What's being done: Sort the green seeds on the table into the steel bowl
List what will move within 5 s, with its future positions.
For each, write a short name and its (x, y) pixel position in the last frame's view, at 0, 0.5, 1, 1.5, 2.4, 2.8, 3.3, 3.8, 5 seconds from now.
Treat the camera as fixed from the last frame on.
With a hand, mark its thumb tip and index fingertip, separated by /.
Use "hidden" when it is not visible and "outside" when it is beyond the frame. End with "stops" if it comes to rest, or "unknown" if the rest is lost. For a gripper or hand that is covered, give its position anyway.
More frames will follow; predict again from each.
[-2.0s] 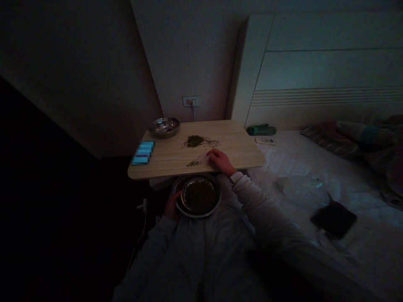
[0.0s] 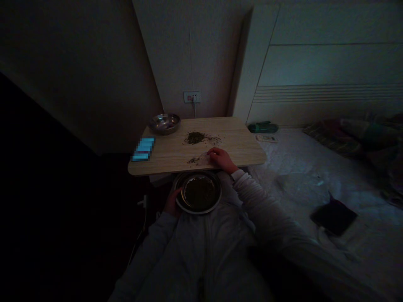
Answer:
right hand: (210, 154)/(207, 156) (211, 153)/(208, 154) (209, 157)/(205, 155) (207, 159)/(202, 157) (212, 153)/(207, 149) (212, 154)/(207, 152) (211, 155)/(206, 153) (213, 152)/(210, 153) (216, 151)/(213, 150)

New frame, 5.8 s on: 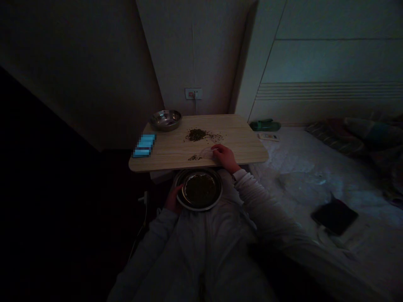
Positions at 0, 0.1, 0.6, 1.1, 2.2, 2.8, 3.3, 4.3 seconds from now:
clear plastic scraper: (207, 154) (206, 154) (205, 155) (205, 154) (204, 156) (202, 158) stops
right hand: (214, 152)/(211, 150) (214, 152)/(210, 150) (214, 153)/(210, 152) (214, 154)/(209, 151) (213, 154)/(208, 152) (211, 157)/(206, 154) (210, 159)/(204, 156) (208, 162)/(205, 158)

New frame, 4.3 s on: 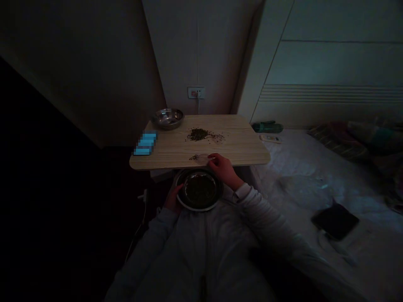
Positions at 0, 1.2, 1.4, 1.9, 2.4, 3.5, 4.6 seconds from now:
clear plastic scraper: (202, 159) (214, 149) (217, 144) (211, 149) (206, 153) (200, 151) (200, 151)
right hand: (209, 163)/(206, 159) (221, 151)/(219, 148) (225, 146)/(221, 143) (218, 150)/(215, 147) (213, 154)/(209, 152) (208, 152)/(204, 149) (208, 152)/(205, 149)

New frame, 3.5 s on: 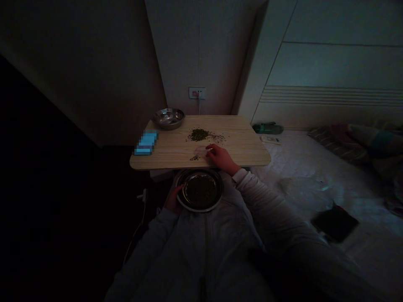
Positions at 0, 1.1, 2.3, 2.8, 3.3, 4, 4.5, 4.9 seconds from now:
clear plastic scraper: (201, 151) (201, 152) (200, 152) (202, 150) (218, 142) (202, 155) (192, 156) (198, 148)
right hand: (209, 153)/(205, 149) (209, 153)/(206, 149) (208, 153)/(205, 150) (207, 152)/(207, 150) (223, 145)/(223, 144) (210, 152)/(207, 151) (198, 154)/(197, 154) (204, 147)/(202, 147)

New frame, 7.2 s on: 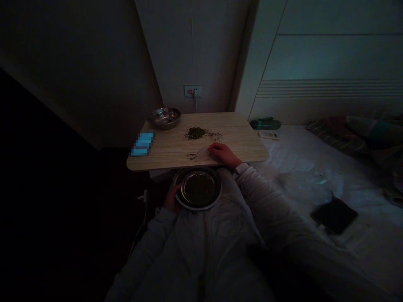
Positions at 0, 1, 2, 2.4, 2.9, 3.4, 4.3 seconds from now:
clear plastic scraper: (203, 154) (205, 151) (205, 149) (204, 152) (202, 154) (195, 160) (199, 157)
right hand: (209, 150)/(208, 153) (212, 147)/(211, 149) (210, 146)/(209, 149) (209, 148)/(209, 151) (209, 153)/(208, 155) (200, 164)/(199, 161) (204, 159)/(205, 160)

